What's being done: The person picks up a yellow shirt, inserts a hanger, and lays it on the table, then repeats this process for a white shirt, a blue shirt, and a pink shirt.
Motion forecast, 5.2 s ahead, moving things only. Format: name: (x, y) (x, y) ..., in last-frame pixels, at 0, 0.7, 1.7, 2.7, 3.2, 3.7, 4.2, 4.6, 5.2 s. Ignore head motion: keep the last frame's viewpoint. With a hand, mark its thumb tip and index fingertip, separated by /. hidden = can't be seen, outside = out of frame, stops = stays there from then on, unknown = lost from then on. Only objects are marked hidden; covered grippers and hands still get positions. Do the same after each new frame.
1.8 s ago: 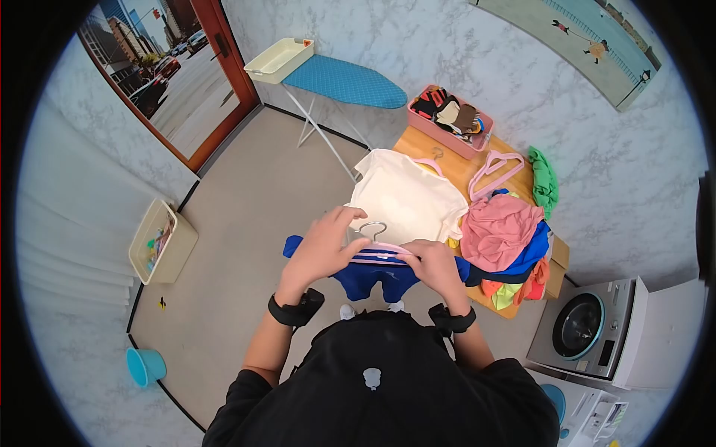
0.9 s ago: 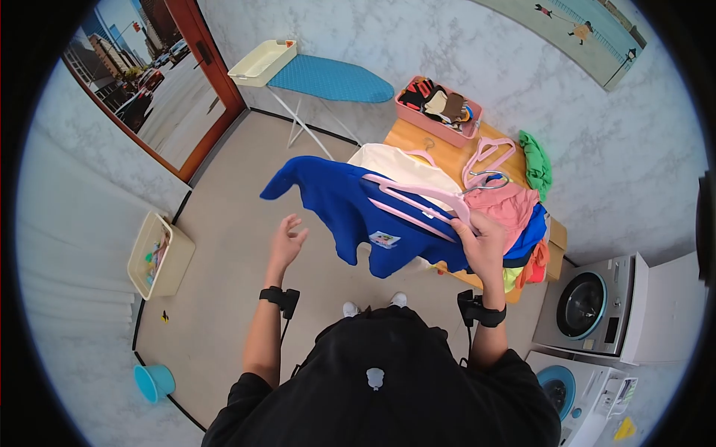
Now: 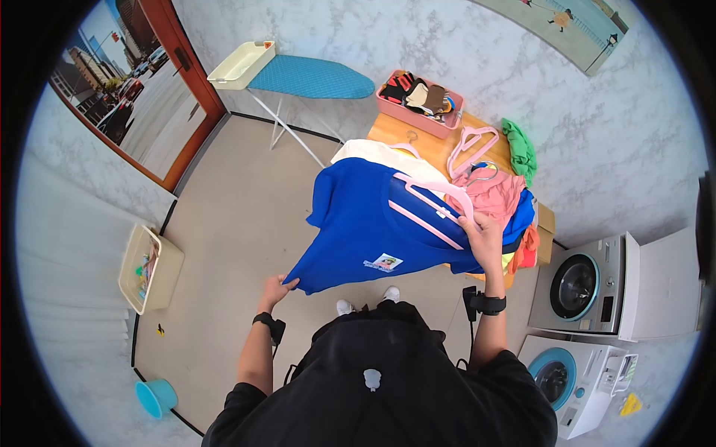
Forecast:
blue T-shirt with chest print: (371, 229) (387, 191) (400, 185) stops
pink plastic hanger: (439, 192) (438, 134) (408, 150) stops
pink plastic hanger: (471, 150) (471, 150) (471, 150) (482, 150) (477, 138) (401, 152) (437, 174) (520, 213) (523, 263)
left hand: (297, 283)/(293, 282) (298, 252)/(298, 252) (366, 194)/(365, 173) (381, 182)/(375, 175) (333, 194)/(334, 195) (375, 204)/(378, 189) (430, 188)/(431, 195) (491, 208)/(488, 215) (495, 180)/(496, 185)
right hand: (462, 218)/(462, 215) (446, 149)/(445, 153) (447, 159)/(457, 150) (476, 164)/(480, 163) (475, 139)/(475, 140) (415, 188)/(414, 188) (464, 204)/(468, 192) (542, 237)/(542, 228) (536, 265)/(536, 259)

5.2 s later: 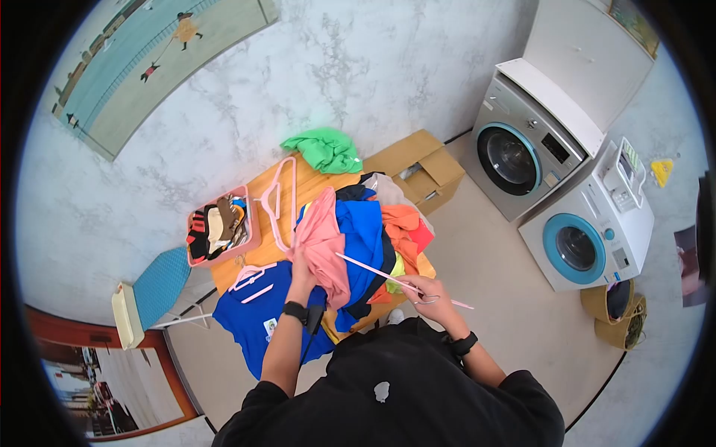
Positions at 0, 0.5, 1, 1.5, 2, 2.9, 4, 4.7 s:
pink plastic hanger: (401, 282) (326, 278) (300, 276) (223, 400) outside (224, 441) (256, 445) outside
pink T-shirt: (322, 244) (252, 331) (269, 406) (282, 446) outside outside outside outside
left hand: (301, 242)/(312, 237) (211, 364)/(217, 340) (220, 442)/(220, 425) (278, 446)/(269, 441) outside outside/(299, 441) outside outside
right hand: (404, 289)/(399, 281) (326, 325)/(312, 286) (301, 312)/(296, 303) (268, 427)/(256, 429) outside outside outside outside

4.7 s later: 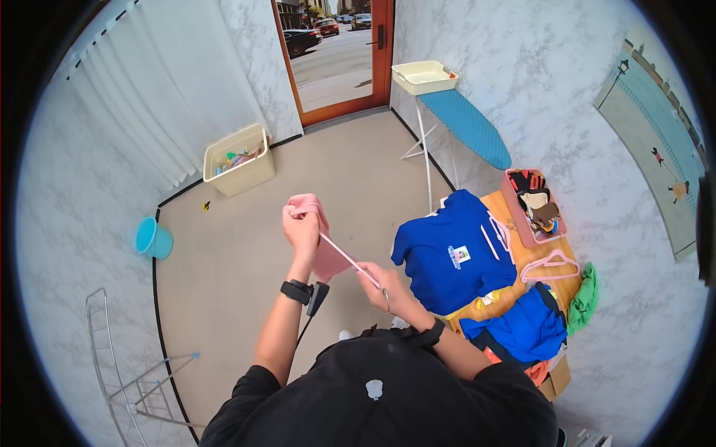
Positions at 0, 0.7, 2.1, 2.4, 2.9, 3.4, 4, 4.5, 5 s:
pink plastic hanger: (351, 261) (360, 234) (396, 237) (397, 238) (400, 242) (399, 244) (388, 243) (341, 228) (325, 248)
pink T-shirt: (322, 240) (345, 211) (385, 246) (383, 248) (382, 251) (379, 260) (374, 257) (341, 259) (345, 265)
left hand: (307, 205)/(301, 212) (348, 232)/(346, 227) (362, 288)/(348, 285) (347, 285)/(342, 279) (343, 275)/(334, 267) (349, 282)/(341, 279) (360, 273)/(355, 268) (299, 259)/(305, 273) (281, 278)/(283, 291)
right hand: (359, 277)/(357, 268) (358, 237)/(355, 231) (418, 197)/(415, 206) (420, 200)/(422, 206) (433, 207)/(435, 212) (428, 206)/(428, 214) (402, 217)/(407, 220) (420, 217)/(433, 202) (439, 218)/(438, 215)

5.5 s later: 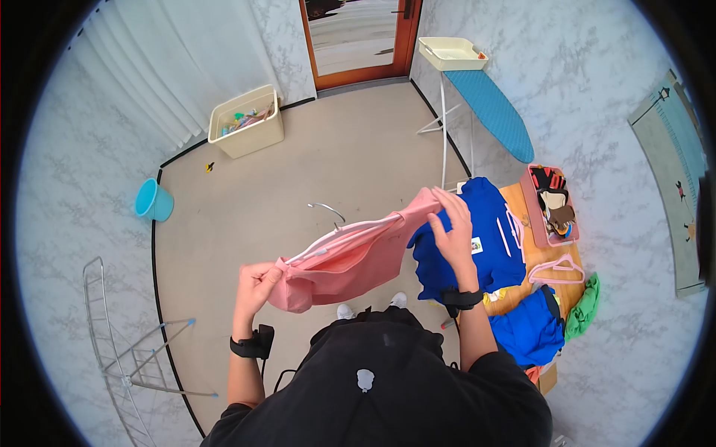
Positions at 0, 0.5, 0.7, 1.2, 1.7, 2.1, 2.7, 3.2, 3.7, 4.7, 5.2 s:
pink plastic hanger: (341, 235) (325, 229) (344, 232) (384, 226) (378, 237) (361, 231) (391, 253) (398, 234) (398, 247) (418, 243) (400, 252)
pink T-shirt: (352, 265) (351, 257) (360, 255) (366, 260) (369, 262) (367, 257) (364, 276) (380, 259) (361, 249) (365, 263) (381, 270)
left hand: (280, 267)/(282, 274) (266, 263)/(273, 257) (275, 261)/(281, 256) (312, 260)/(313, 252) (309, 262)/(307, 254) (295, 255)/(301, 250) (334, 264)/(339, 261) (330, 243)/(314, 231) (289, 215)/(285, 219) (292, 228)/(289, 220) (329, 248)/(330, 243)
right hand: (432, 215)/(437, 192) (451, 214)/(448, 207) (465, 211)/(462, 208) (435, 214)/(448, 192) (448, 216)/(448, 203) (445, 229)/(447, 213) (388, 253)/(389, 245) (401, 233)/(400, 231) (404, 244)/(407, 243) (426, 238)/(421, 238) (409, 250)/(408, 247)

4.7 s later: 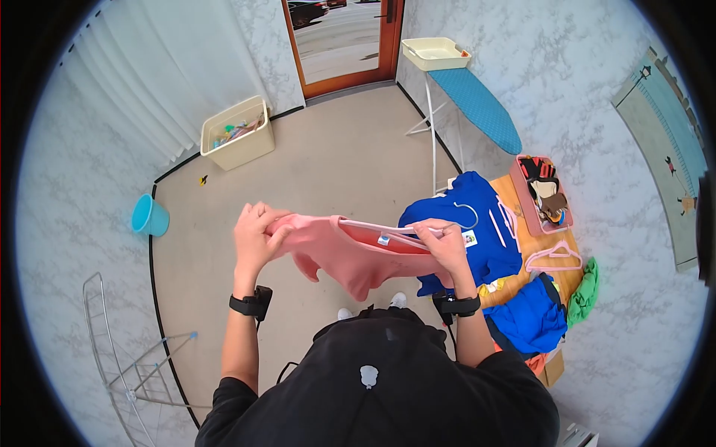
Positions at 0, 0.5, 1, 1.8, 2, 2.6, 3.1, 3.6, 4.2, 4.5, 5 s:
pink plastic hanger: (408, 232) (391, 242) (394, 250) (383, 233) (364, 224) (348, 215) (390, 236) (395, 236) (399, 239) (383, 241) (384, 221)
pink T-shirt: (358, 255) (374, 261) (374, 271) (381, 261) (371, 253) (364, 243) (362, 257) (369, 262) (372, 263) (368, 263) (382, 250)
left hand: (285, 225)/(282, 218) (321, 242)/(322, 237) (332, 258)/(330, 254) (331, 258)/(317, 259) (314, 252)/(300, 257) (297, 248)/(284, 255) (330, 249)/(318, 247) (299, 229)/(295, 243) (275, 215)/(273, 228) (357, 257)/(354, 248) (350, 248)/(352, 244)
right hand: (416, 226)/(412, 228) (400, 239)/(399, 236) (398, 247)/(396, 244) (425, 234)/(429, 211) (459, 225)/(456, 215) (474, 221)/(481, 198) (380, 234)/(380, 233) (380, 236)/(382, 234) (387, 241)/(391, 235) (371, 250)/(371, 239) (417, 222)/(453, 192)

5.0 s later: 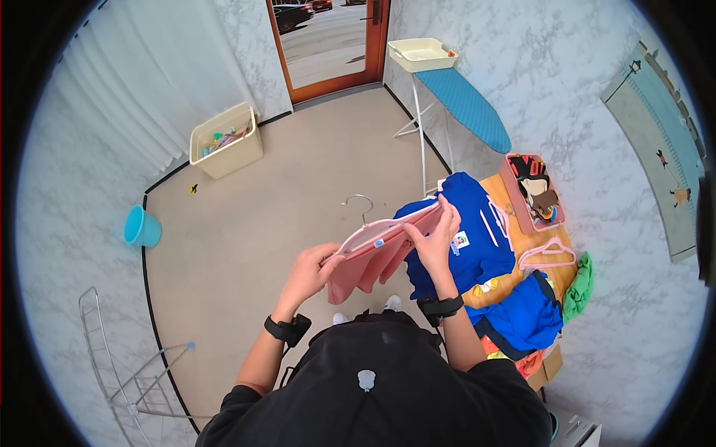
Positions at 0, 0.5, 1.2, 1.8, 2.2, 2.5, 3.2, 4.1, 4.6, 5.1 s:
pink plastic hanger: (375, 229) (377, 248) (369, 247) (343, 242) (328, 240) (356, 249) (395, 245) (382, 242) (374, 251) (378, 255)
pink T-shirt: (374, 258) (378, 258) (369, 273) (360, 263) (355, 258) (359, 270) (366, 270) (366, 263) (352, 274) (366, 279)
left hand: (342, 257)/(344, 253) (338, 274)/(345, 259) (328, 269)/(336, 254) (311, 263)/(320, 252) (298, 258)/(305, 250) (324, 262)/(330, 252) (302, 261)/(301, 256) (306, 244)/(311, 242) (291, 238)/(297, 235) (296, 245)/(296, 242)
right hand: (408, 228)/(443, 197) (442, 222)/(441, 212) (427, 239)/(430, 231) (453, 237)/(451, 229) (455, 236)/(459, 212) (389, 261)/(383, 235) (395, 245)/(392, 240) (393, 246)/(391, 238) (400, 257)/(396, 253) (380, 257)/(375, 251)

